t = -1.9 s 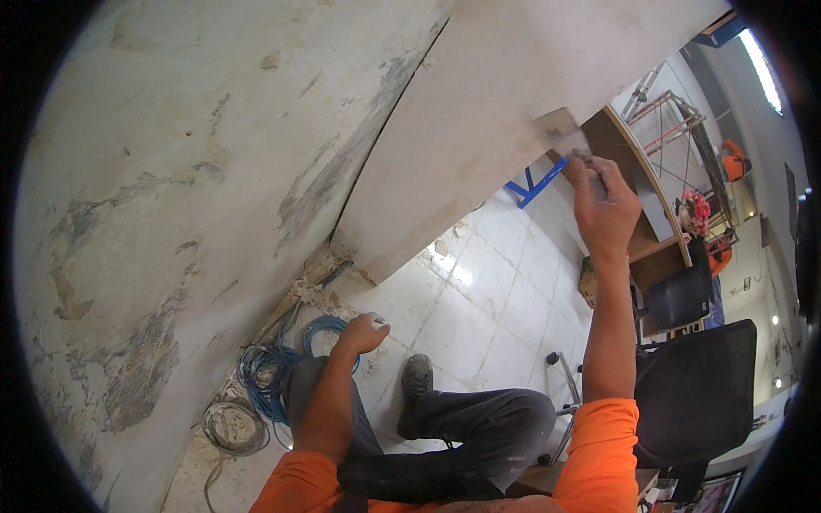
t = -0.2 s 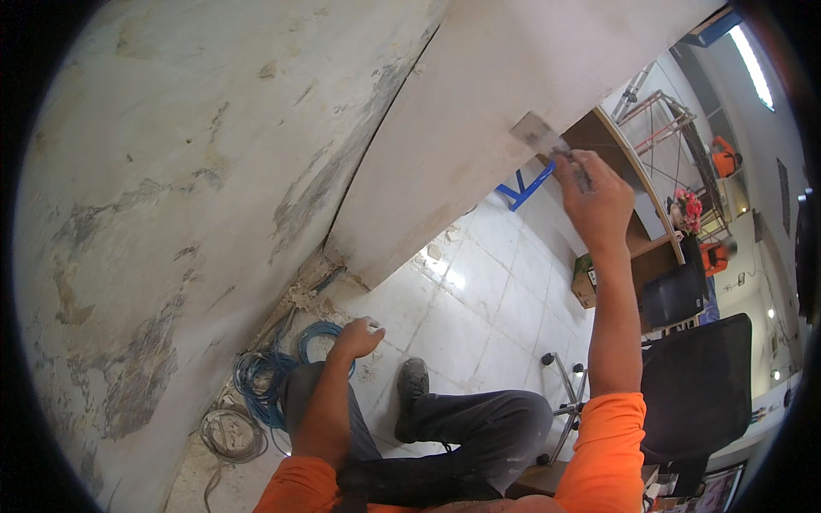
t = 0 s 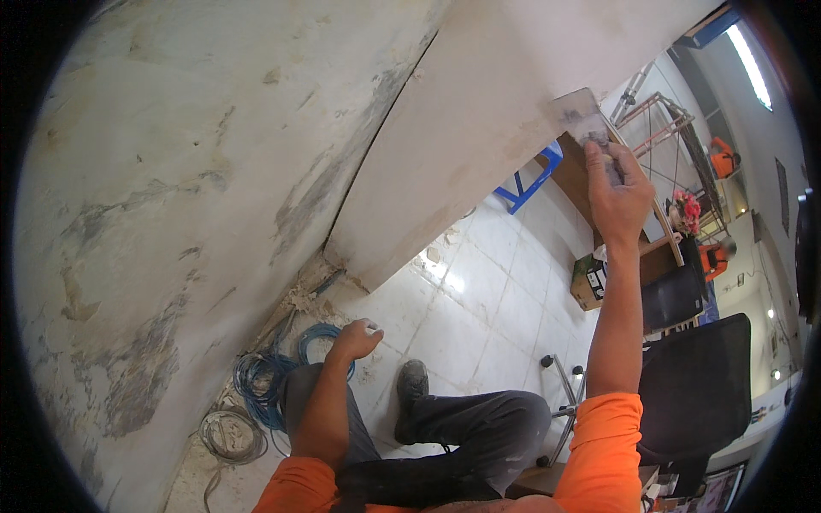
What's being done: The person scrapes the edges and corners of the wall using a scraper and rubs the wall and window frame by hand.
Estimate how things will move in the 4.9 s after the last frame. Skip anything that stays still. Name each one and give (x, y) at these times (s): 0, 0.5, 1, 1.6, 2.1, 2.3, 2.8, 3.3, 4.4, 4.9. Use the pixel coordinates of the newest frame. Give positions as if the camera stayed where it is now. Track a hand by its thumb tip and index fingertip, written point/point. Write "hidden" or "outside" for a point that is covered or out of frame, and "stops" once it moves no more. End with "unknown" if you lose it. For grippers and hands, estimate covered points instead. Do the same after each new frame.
metal paint scraper: (594, 135) (570, 169) (591, 134) (559, 146) (584, 153) (549, 170) (559, 145) (538, 171) (571, 134) (608, 187)
right hand: (588, 147)/(598, 149) (573, 180)/(581, 178) (587, 149)/(595, 149) (561, 160)/(568, 160) (576, 167)/(586, 171) (556, 181)/(565, 183) (563, 161)/(570, 164) (548, 185)/(552, 178) (574, 148)/(583, 147) (605, 199)/(605, 205)

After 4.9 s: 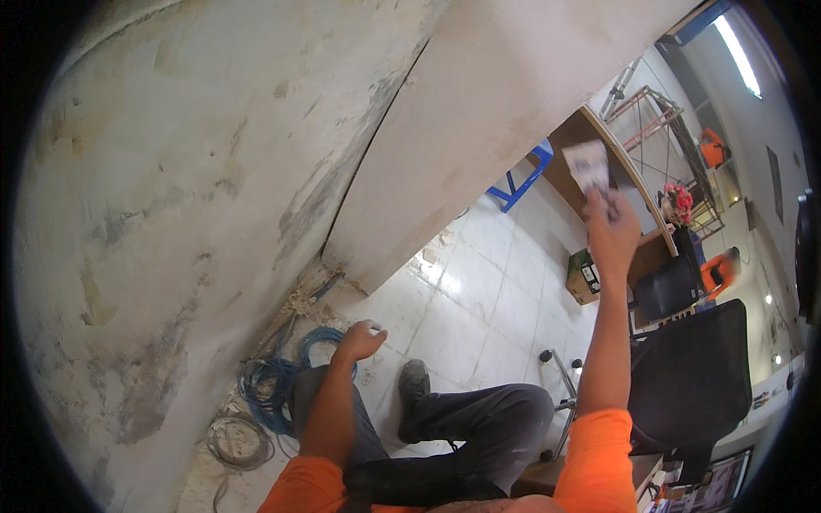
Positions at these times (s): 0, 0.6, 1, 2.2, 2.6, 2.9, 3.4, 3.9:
metal paint scraper: (595, 182) (528, 317) (516, 185) (457, 319) (452, 315) (451, 319) (481, 264) (536, 131)
left hand: (385, 333)/(378, 328) (402, 320)/(398, 316) unknown
right hand: (593, 193)/(593, 200) (526, 334)/(529, 317) (519, 201)/(518, 185) (451, 337)/(453, 334) (452, 330)/(447, 319) (465, 329)/(437, 324) (475, 279)/(474, 265) (542, 147)/(552, 129)

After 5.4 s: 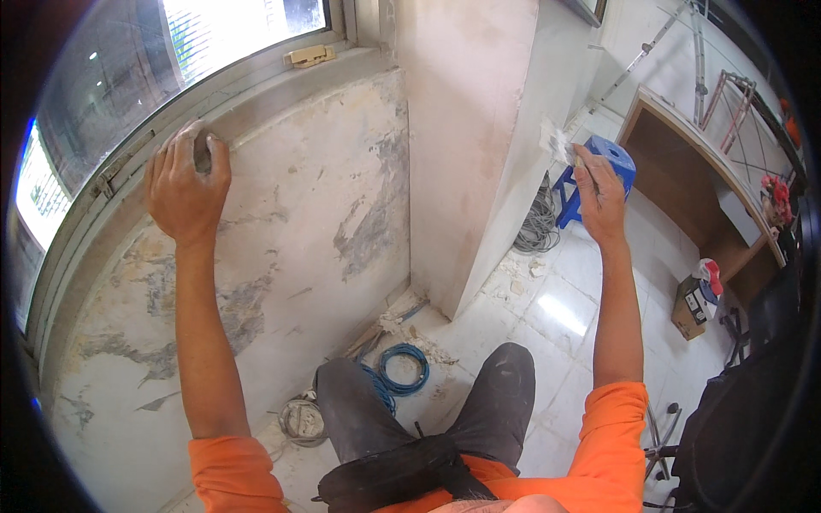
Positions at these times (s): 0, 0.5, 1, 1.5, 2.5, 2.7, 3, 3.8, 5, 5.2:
metal paint scraper: (566, 153) (518, 136) (576, 142) (520, 188) (535, 164) (536, 160) (543, 143) (528, 154) (523, 141) (518, 139)
right hand: (579, 164)/(578, 151) (529, 135)/(544, 151) (584, 143)/(591, 159) (529, 210)/(538, 187) (545, 181)/(551, 159) (549, 175)/(556, 154) (556, 166)/(562, 144) (542, 170)/(539, 175) (535, 158)/(534, 155) (530, 156)/(530, 149)

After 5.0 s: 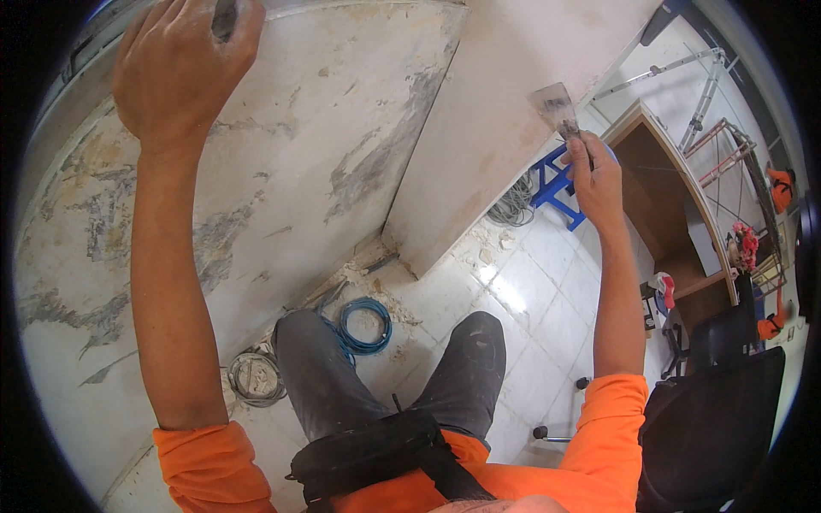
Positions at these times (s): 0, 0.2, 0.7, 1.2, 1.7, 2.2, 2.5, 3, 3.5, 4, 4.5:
metal paint scraper: (566, 122) (563, 118) (557, 127) (565, 128) (583, 113) (578, 122) (573, 125) (591, 109) (580, 130) (562, 129) (603, 113)
right hand: (576, 141)/(571, 138) (572, 138)/(570, 131) (568, 150)/(569, 145) (578, 151)/(579, 146) (594, 137)/(594, 132) (591, 138)/(587, 139) (590, 143)/(588, 142) (601, 131)/(603, 126) (593, 148)/(591, 147) (577, 145)/(580, 141) (612, 133)/(609, 129)

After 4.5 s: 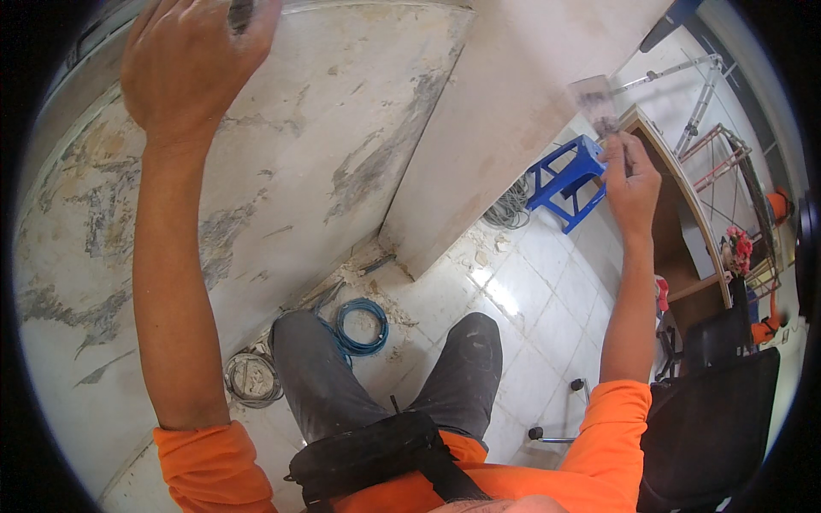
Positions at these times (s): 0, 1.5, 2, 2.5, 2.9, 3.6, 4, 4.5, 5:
metal paint scraper: (604, 119) (591, 123) (555, 153) (512, 226) (411, 324) (386, 367) (386, 364) (387, 347) (392, 341)
left hand: outside outside outside outside outside outside outside (229, 1)/outside (434, 81)/(446, 35)
right hand: (612, 139)/(609, 135) (603, 141)/(599, 141) (566, 177)/(571, 168) (525, 240)/(528, 234) (414, 334)/(415, 330) (389, 375)/(392, 367) (388, 371)/(392, 365) (389, 363)/(392, 351) (394, 357)/(399, 346)

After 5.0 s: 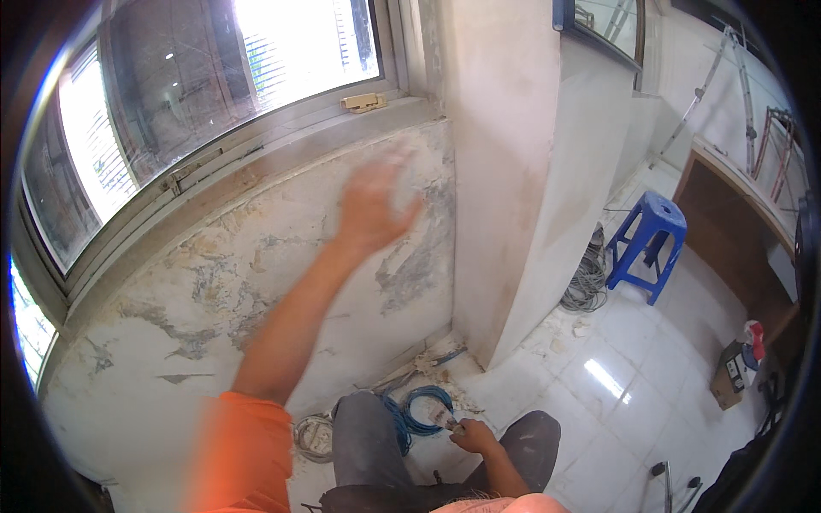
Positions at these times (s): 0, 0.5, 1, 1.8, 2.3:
metal paint scraper: (452, 425) (454, 425) (456, 428) (575, 372) (554, 377)
right hand: (450, 438)/(459, 429) (454, 440)/(464, 432) (452, 442)/(462, 434) (561, 377)/(558, 380) (546, 378)/(545, 380)

